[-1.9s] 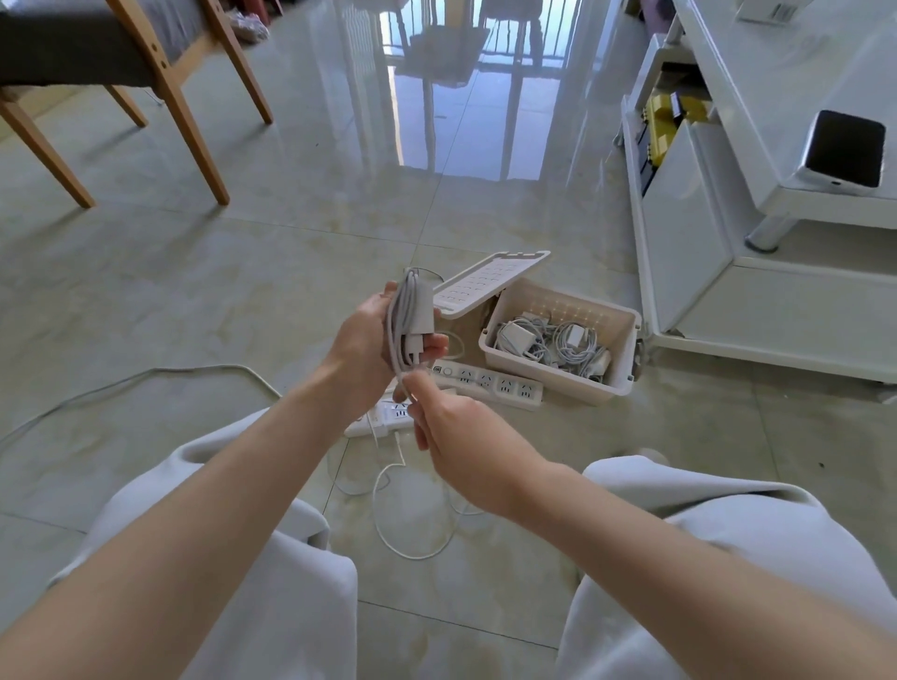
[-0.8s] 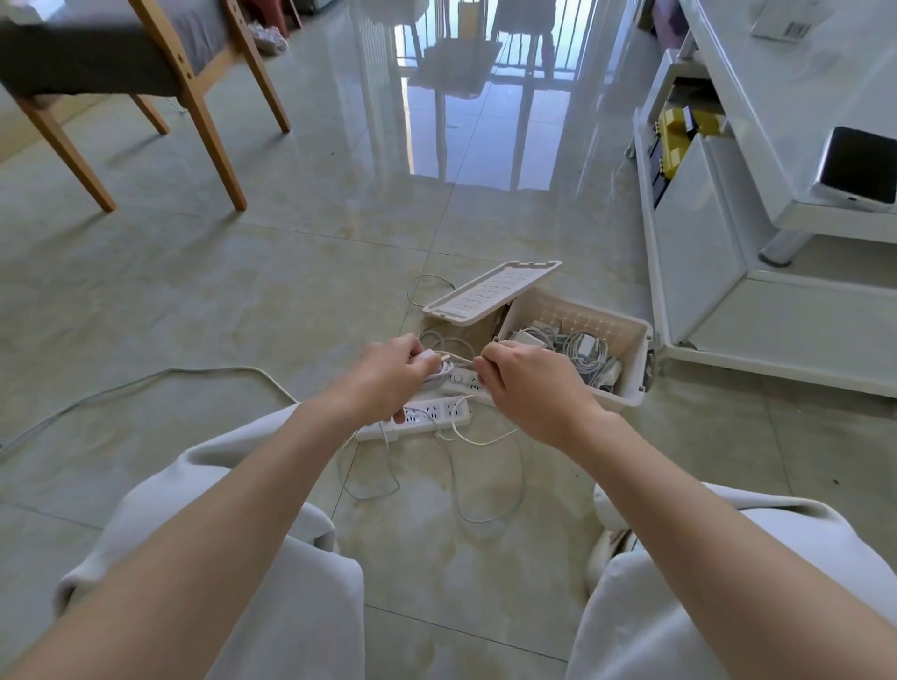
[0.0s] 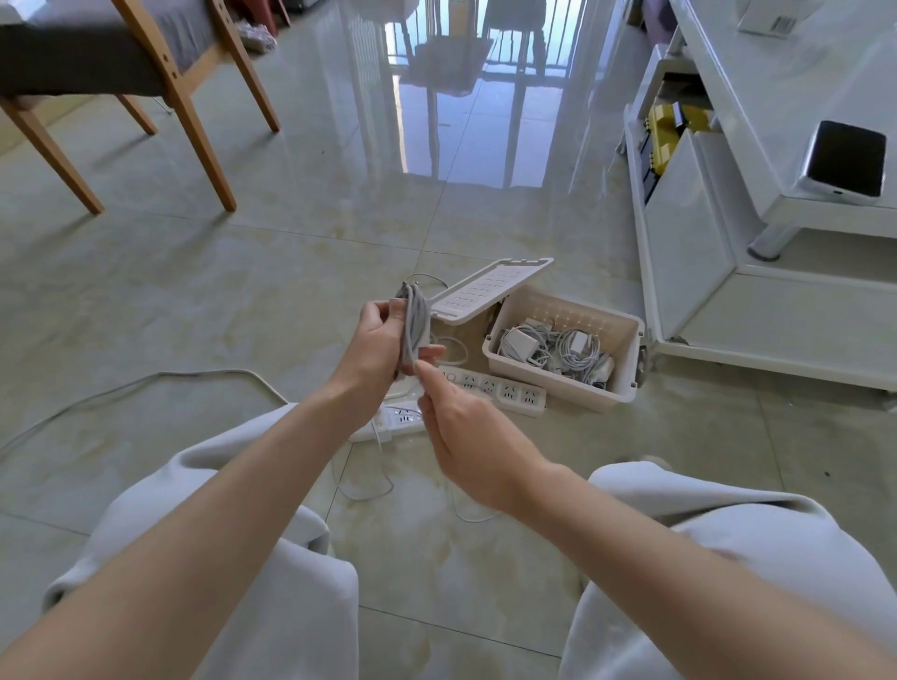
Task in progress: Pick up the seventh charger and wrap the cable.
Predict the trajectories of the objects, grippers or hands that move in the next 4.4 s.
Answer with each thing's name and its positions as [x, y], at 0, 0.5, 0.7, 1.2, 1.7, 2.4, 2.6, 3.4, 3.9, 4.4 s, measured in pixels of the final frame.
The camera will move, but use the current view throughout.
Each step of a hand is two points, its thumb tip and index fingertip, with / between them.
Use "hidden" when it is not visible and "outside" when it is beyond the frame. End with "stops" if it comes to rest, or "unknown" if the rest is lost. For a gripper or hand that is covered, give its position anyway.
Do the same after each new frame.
white charger with long grey cable: [413, 325] [410, 319] [418, 330] [416, 381] [421, 346] [404, 329] [407, 336] [407, 362] [409, 356] [413, 365]
left hand: [401, 300]/[411, 309] [399, 297]/[442, 294] [413, 300]/[463, 304] [425, 350]/[429, 367] [419, 332]/[412, 344] [397, 310]/[435, 314] [402, 303]/[439, 312] [406, 304]/[432, 359] [433, 333]/[417, 346] [440, 341]/[423, 354]
right hand: [422, 400]/[408, 355] [411, 421]/[401, 421] [426, 400]/[440, 425] [492, 352]/[472, 353] [463, 346]/[456, 347] [429, 424]/[398, 406] [448, 408]/[425, 405] [436, 361]/[449, 394] [445, 373]/[438, 377] [484, 343]/[483, 352]

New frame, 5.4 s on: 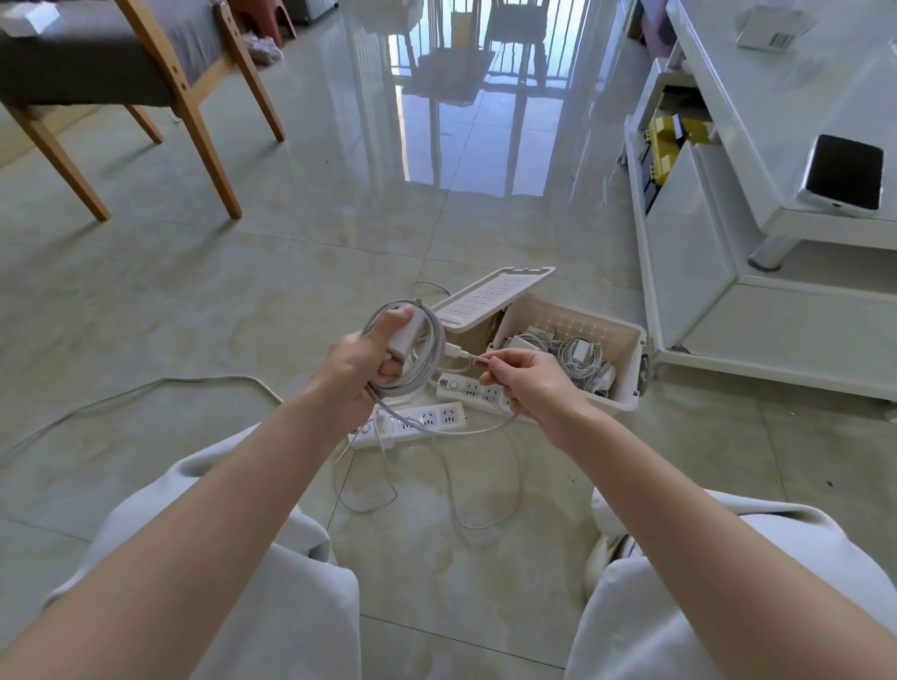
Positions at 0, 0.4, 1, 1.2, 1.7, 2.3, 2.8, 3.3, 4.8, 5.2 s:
white charger with long grey cable: [408, 346] [422, 351] [423, 357] [422, 360] [430, 363] [436, 373] [440, 361] [418, 369] [452, 358] [454, 366]
left hand: [411, 310]/[411, 332] [424, 317]/[421, 346] [431, 326]/[433, 349] [430, 331]/[428, 354] [435, 331]/[439, 356] [450, 349]/[442, 367] [456, 337]/[445, 355] [439, 342]/[418, 347] [455, 324]/[459, 349] [463, 337]/[458, 350]
right hand: [492, 360]/[473, 362] [457, 378]/[444, 376] [412, 386]/[419, 372] [413, 388]/[418, 377] [410, 393]/[420, 391] [419, 406]/[416, 414] [430, 384]/[430, 382] [506, 335]/[498, 357] [462, 354]/[472, 344] [456, 375]/[469, 359]

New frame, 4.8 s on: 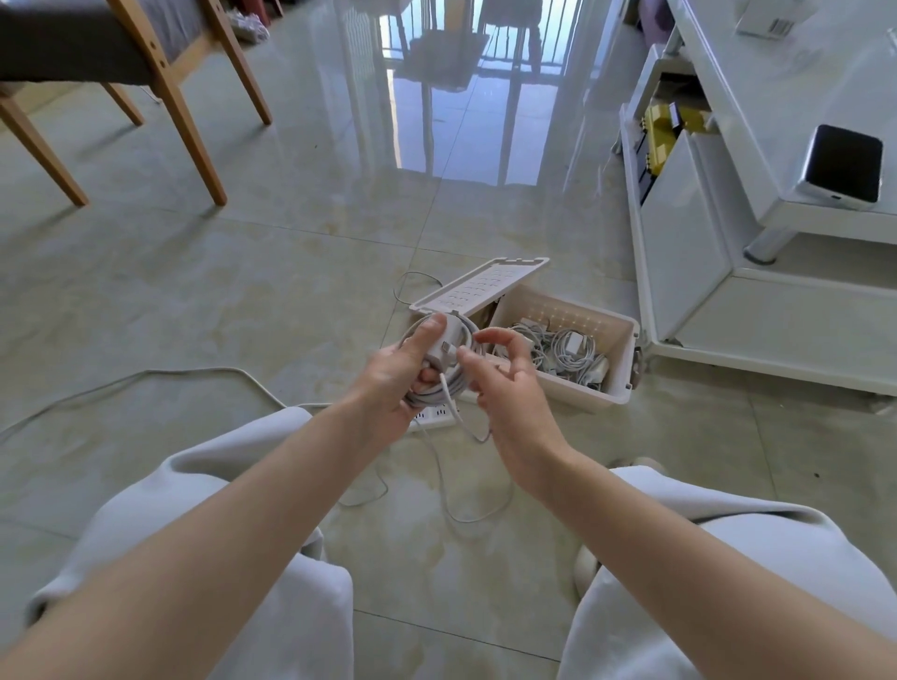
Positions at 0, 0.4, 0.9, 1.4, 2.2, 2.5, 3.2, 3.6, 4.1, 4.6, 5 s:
white charger with long grey cable: [443, 353] [446, 361] [453, 361] [451, 370] [422, 355] [421, 340] [457, 344] [465, 360] [457, 368] [451, 375] [451, 354]
left hand: [447, 318]/[451, 343] [455, 331]/[450, 345] [455, 324]/[463, 345] [465, 339]/[455, 352] [438, 331]/[417, 336] [425, 309]/[416, 323] [455, 313]/[463, 322] [468, 324]/[477, 342] [470, 333]/[462, 345] [465, 341]/[453, 355] [479, 328]/[450, 329]
right hand: [454, 349]/[464, 339] [447, 371]/[461, 355] [465, 378]/[469, 352] [459, 357]/[470, 361] [492, 344]/[492, 353] [512, 333]/[497, 337] [492, 352]/[485, 346] [489, 370]/[503, 344] [469, 356]/[480, 344] [474, 360]/[481, 357] [480, 358]/[489, 359]

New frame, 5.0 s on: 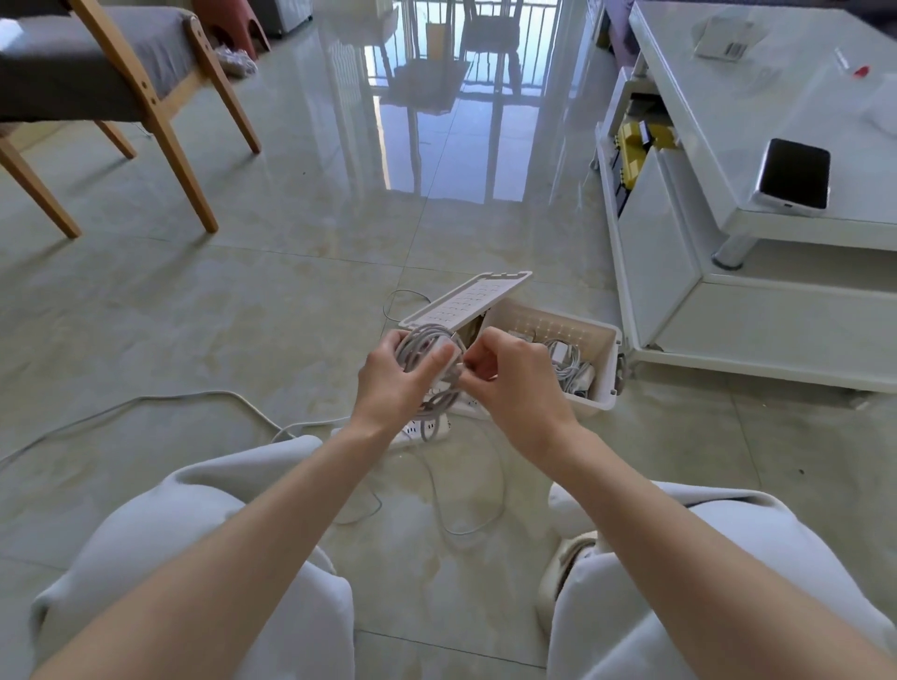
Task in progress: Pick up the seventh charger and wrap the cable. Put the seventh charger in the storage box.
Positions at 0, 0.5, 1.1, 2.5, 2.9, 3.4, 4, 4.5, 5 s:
white charger with long grey cable: [432, 366] [436, 356] [444, 333] [475, 321] [508, 355] [553, 365] [539, 370] stops
left hand: [456, 340]/[431, 342] [446, 325]/[436, 335] [467, 326]/[437, 303] [483, 315]/[469, 300] [518, 369]/[515, 330] [475, 390]/[496, 373] [473, 408]/[492, 380] [422, 370]/[428, 352] [350, 456]/[359, 425]
right hand: [458, 368]/[467, 369] [468, 356]/[476, 358] [488, 339]/[472, 339] [468, 290]/[446, 326] [498, 340]/[484, 345] [532, 378]/[567, 344] [538, 371]/[548, 350] [480, 392]/[464, 380] [375, 444]/[355, 419]

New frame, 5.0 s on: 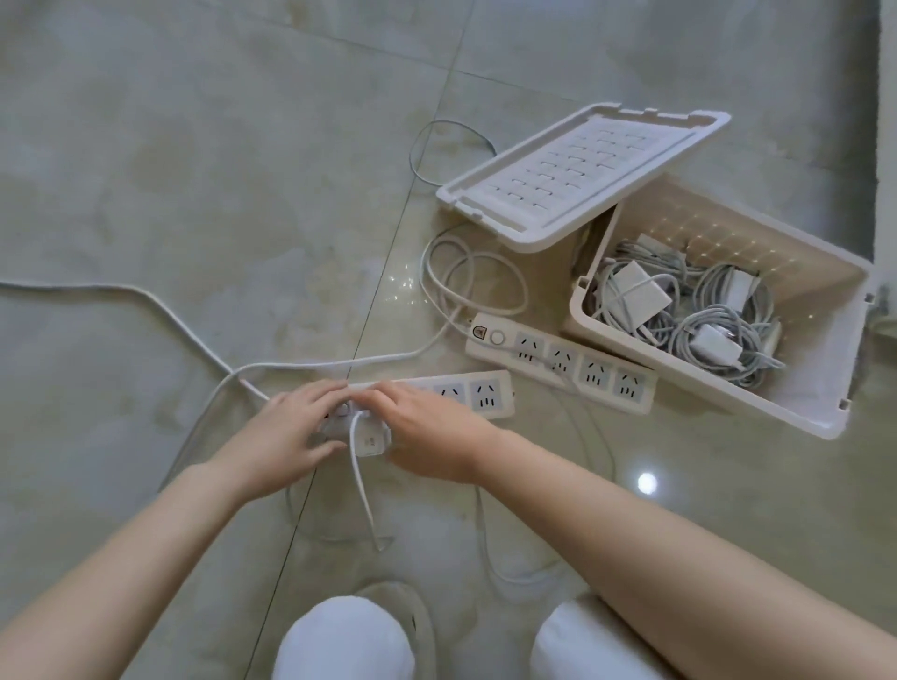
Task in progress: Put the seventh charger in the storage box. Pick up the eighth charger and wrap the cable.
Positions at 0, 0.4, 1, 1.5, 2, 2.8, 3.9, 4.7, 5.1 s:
large white charger with white cable: [369, 430] [363, 429] [366, 411] [435, 408] [562, 431] hidden hidden hidden hidden
left hand: [344, 443]/[360, 385] [354, 416]/[354, 377] [355, 411]/[355, 372] [372, 390]/[356, 385] [561, 281]/[589, 388] unknown
right hand: [388, 442]/[353, 389] [360, 444]/[357, 396] [357, 437]/[365, 384] [453, 421]/[415, 363] [571, 381]/[518, 233] unknown

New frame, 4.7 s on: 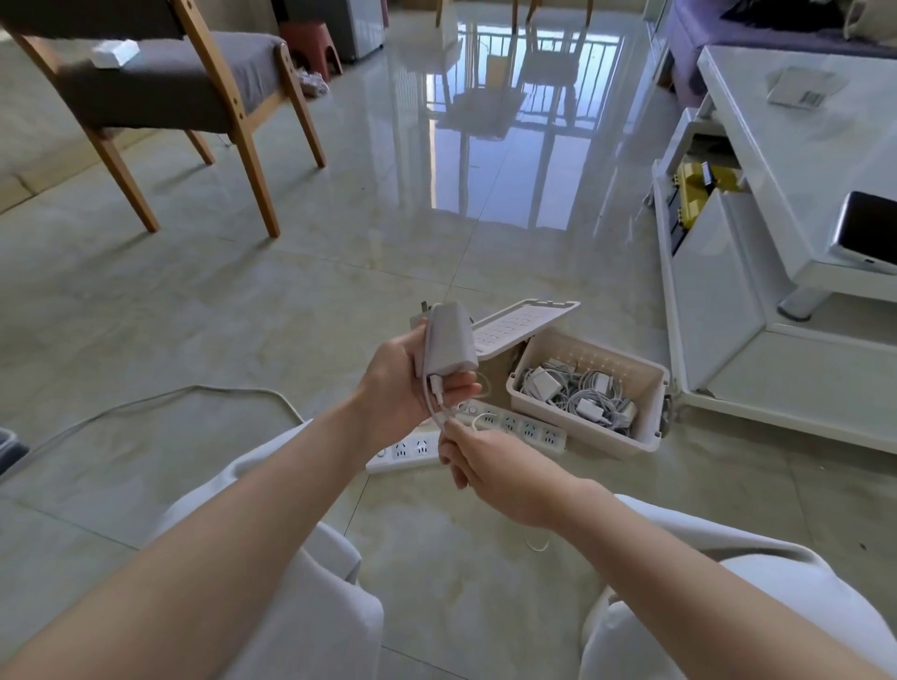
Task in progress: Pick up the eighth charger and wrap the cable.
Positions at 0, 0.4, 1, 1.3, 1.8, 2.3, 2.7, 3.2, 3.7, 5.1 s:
large white charger with white cable: [448, 344] [460, 400] [439, 384] [448, 351] [472, 349] [444, 382] [440, 374] [430, 325] [454, 323] [455, 375]
left hand: [435, 322]/[470, 343] [460, 373]/[451, 399] [443, 372]/[422, 376] [440, 317]/[439, 348] [459, 327]/[480, 354] [450, 348]/[439, 372] [450, 357]/[431, 363] [435, 304]/[419, 322] [437, 303]/[467, 329] [465, 371]/[447, 373]
right hand: [458, 451]/[451, 457] [500, 403]/[516, 420] [450, 413]/[449, 413] [430, 455]/[421, 451] [471, 423]/[486, 443] [500, 371]/[517, 386] [489, 356]/[515, 366] [437, 418]/[422, 379] [446, 436]/[448, 451] [487, 372]/[495, 376]

